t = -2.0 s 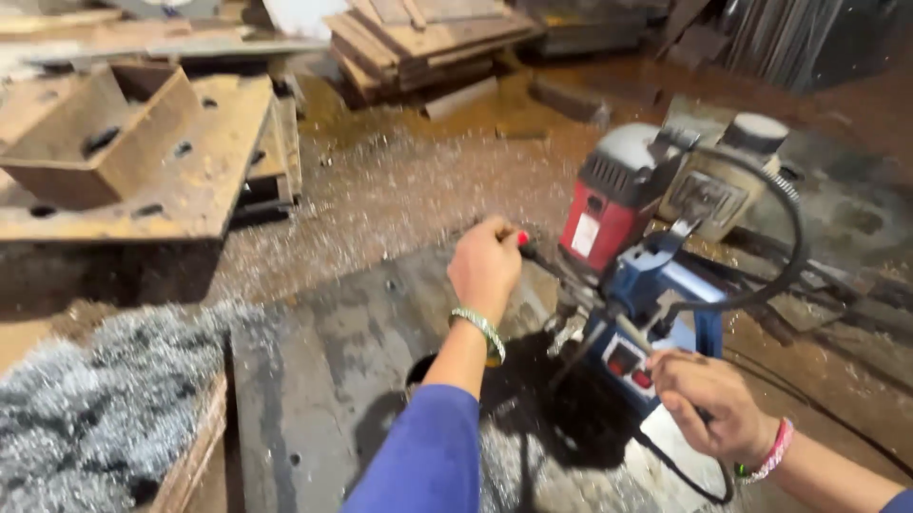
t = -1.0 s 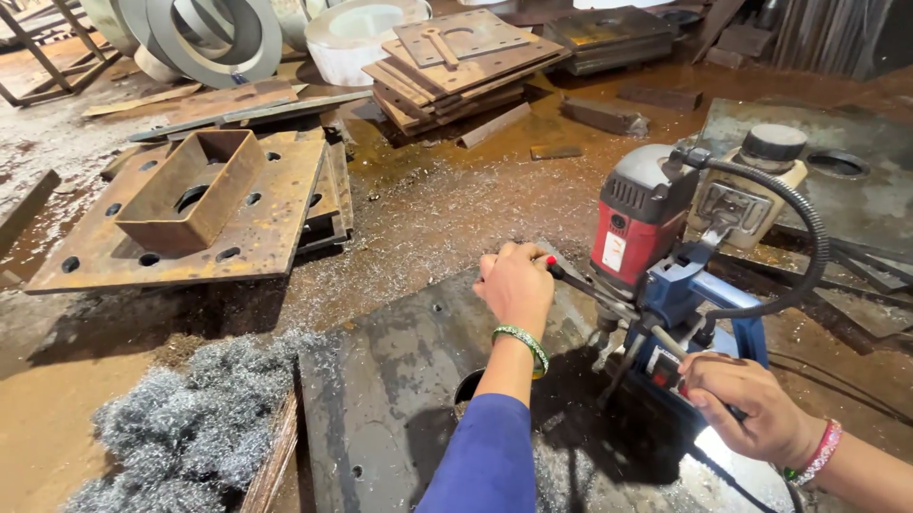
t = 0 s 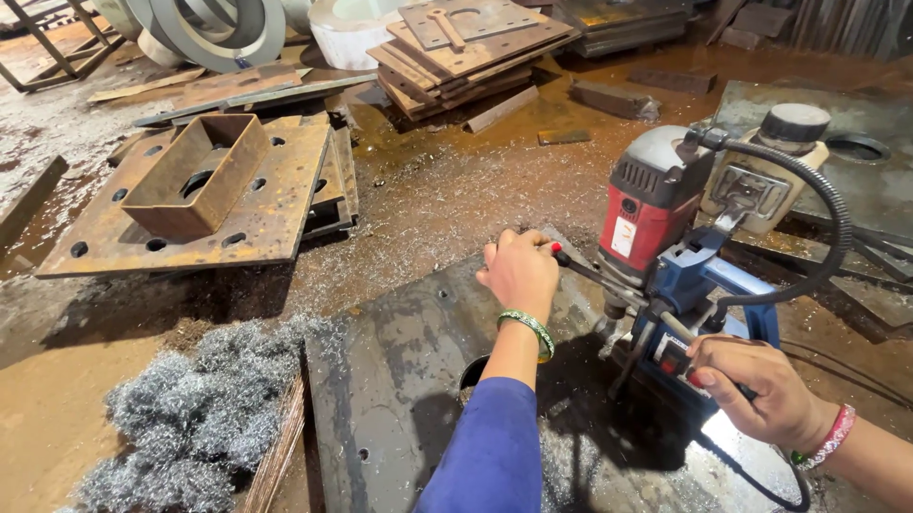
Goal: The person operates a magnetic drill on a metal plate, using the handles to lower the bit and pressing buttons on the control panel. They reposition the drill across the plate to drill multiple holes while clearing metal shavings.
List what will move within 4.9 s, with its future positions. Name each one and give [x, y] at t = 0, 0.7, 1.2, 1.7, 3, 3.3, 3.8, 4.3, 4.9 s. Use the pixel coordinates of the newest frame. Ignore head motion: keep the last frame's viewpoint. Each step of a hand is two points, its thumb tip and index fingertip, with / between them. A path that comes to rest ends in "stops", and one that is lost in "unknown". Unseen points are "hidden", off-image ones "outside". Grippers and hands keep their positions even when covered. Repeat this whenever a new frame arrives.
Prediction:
right hand: [701, 372]/[719, 389] [700, 366]/[717, 382] [694, 360]/[715, 378] [692, 355]/[713, 376] [689, 345]/[690, 354] [690, 341]/[695, 354] [686, 329]/[697, 347] [677, 320]/[687, 318] [674, 297]/[682, 299]

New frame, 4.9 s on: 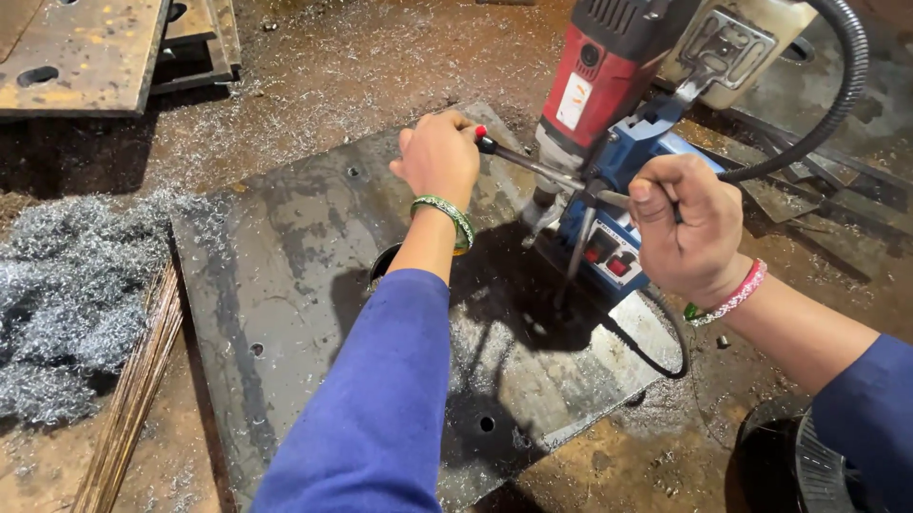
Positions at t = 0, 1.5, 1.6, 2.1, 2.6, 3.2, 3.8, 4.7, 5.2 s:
left hand: [469, 130]/[475, 133] [469, 136]/[474, 139] [470, 137]/[474, 139] [471, 141]/[472, 139] [472, 142]/[474, 144] [474, 146]/[474, 149] [475, 150]/[475, 154] [475, 157]/[475, 161] [476, 160]/[477, 162]
right hand: [638, 178]/[645, 183] [633, 159]/[643, 170] [634, 157]/[643, 168] [633, 151]/[640, 165] [626, 146]/[636, 156] [618, 136]/[631, 146] [613, 126]/[629, 140] [607, 117]/[623, 131] [605, 112]/[620, 127]

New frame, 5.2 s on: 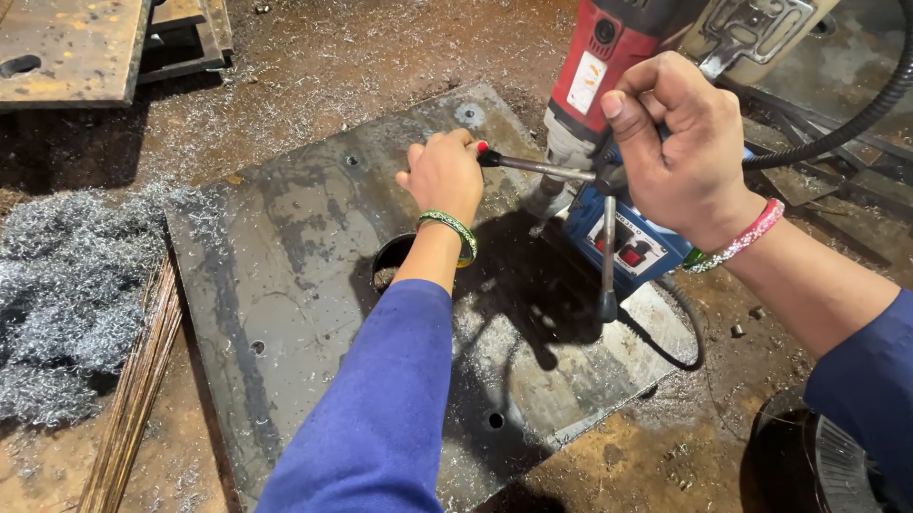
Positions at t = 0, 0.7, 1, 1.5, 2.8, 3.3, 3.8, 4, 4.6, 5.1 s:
left hand: [474, 146]/[474, 148] [476, 149]/[476, 155] [474, 150]/[477, 157] [476, 152]/[476, 158] [481, 184]/[484, 168] [482, 186]/[486, 178] [481, 189]/[487, 181] [482, 190]/[488, 180] [484, 193]/[488, 186] [487, 194]/[489, 188]
right hand: [611, 94]/[627, 110] [606, 86]/[624, 104] [601, 81]/[619, 101] [596, 71]/[618, 93] [577, 66]/[594, 78] [573, 61]/[588, 76] [560, 56]/[577, 65] [559, 55]/[573, 63] [554, 48]/[567, 63] [545, 111]/[562, 83]

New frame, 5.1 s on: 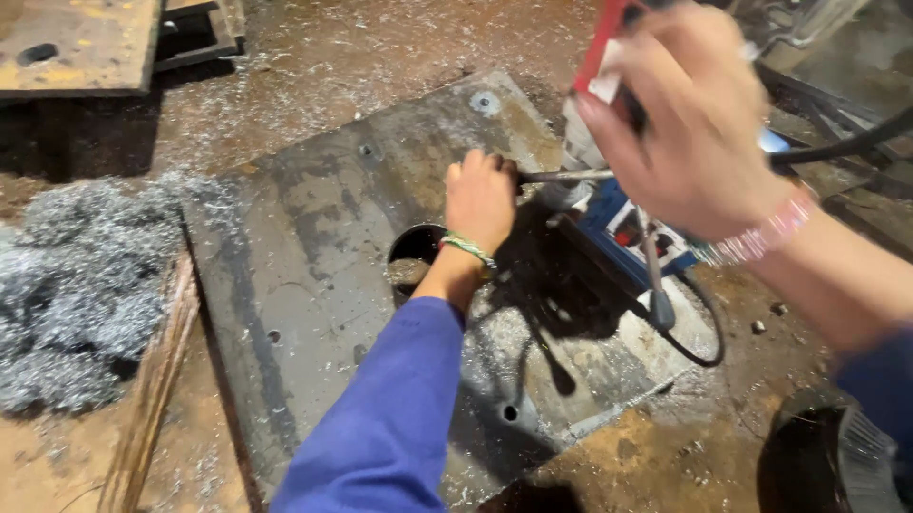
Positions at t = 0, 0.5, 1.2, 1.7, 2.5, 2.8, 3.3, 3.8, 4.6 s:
left hand: [507, 184]/[510, 178] [517, 182]/[522, 176] [514, 181]/[521, 175] [520, 190]/[521, 181] [518, 187]/[521, 183] [518, 189]/[521, 187] [522, 187]/[519, 188] [515, 200]/[523, 189] [515, 212]/[523, 192]
right hand: [585, 100]/[605, 71] [585, 149]/[604, 121] [673, 63]/[692, 29] [609, 77]/[611, 94] [593, 57]/[589, 62] [587, 60]/[593, 64] [577, 59]/[580, 61] [573, 59]/[580, 64] [555, 58]/[557, 67]

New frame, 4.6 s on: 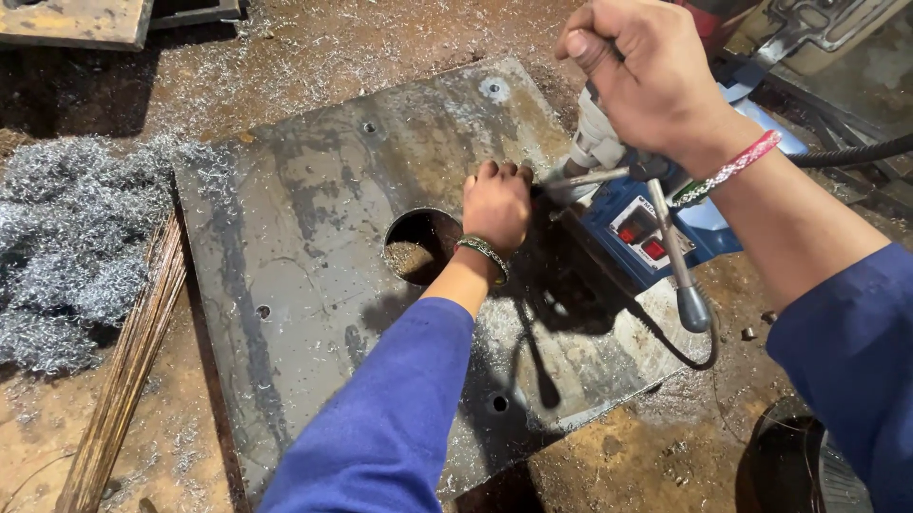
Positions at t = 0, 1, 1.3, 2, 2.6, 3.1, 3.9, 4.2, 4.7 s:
left hand: [515, 200]/[524, 180] [516, 197]/[522, 185] [515, 200]/[522, 189] [518, 204]/[523, 190] [519, 205]/[523, 191] [521, 206]/[525, 194] [532, 214]/[526, 196] stops
right hand: [571, 38]/[571, 48] [593, 0]/[584, 48] [588, 3]/[580, 45] [579, 2]/[575, 40] [568, 16]/[572, 43] [568, 16]/[569, 40] outside/[563, 37] stops

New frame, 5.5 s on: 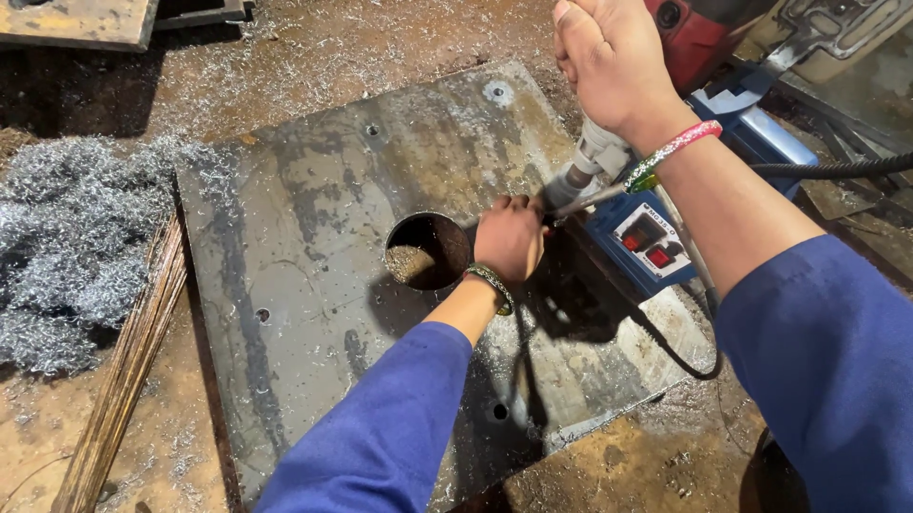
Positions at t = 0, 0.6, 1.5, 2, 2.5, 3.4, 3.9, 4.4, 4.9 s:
three-spoke drill feed handle: [648, 180] [644, 181] [643, 180] [640, 179] [645, 177] [647, 174] [649, 172] [637, 201] [638, 176]
left hand: [544, 230]/[531, 206] [545, 230]/[533, 210] [545, 232]/[537, 217] [540, 230]/[539, 219] [545, 238]/[543, 224] [550, 237]/[551, 226] [552, 241]/[554, 227] [600, 281]/[585, 292] [612, 352]/[606, 342]
right hand: [561, 5]/[562, 50] [558, 10]/[559, 54] [550, 11]/[555, 50] [546, 11]/[552, 57] [544, 13]/[551, 56] [537, 17]/[535, 44] [534, 24]/[541, 57] [498, 95]/[520, 107] [684, 22]/[666, 60]

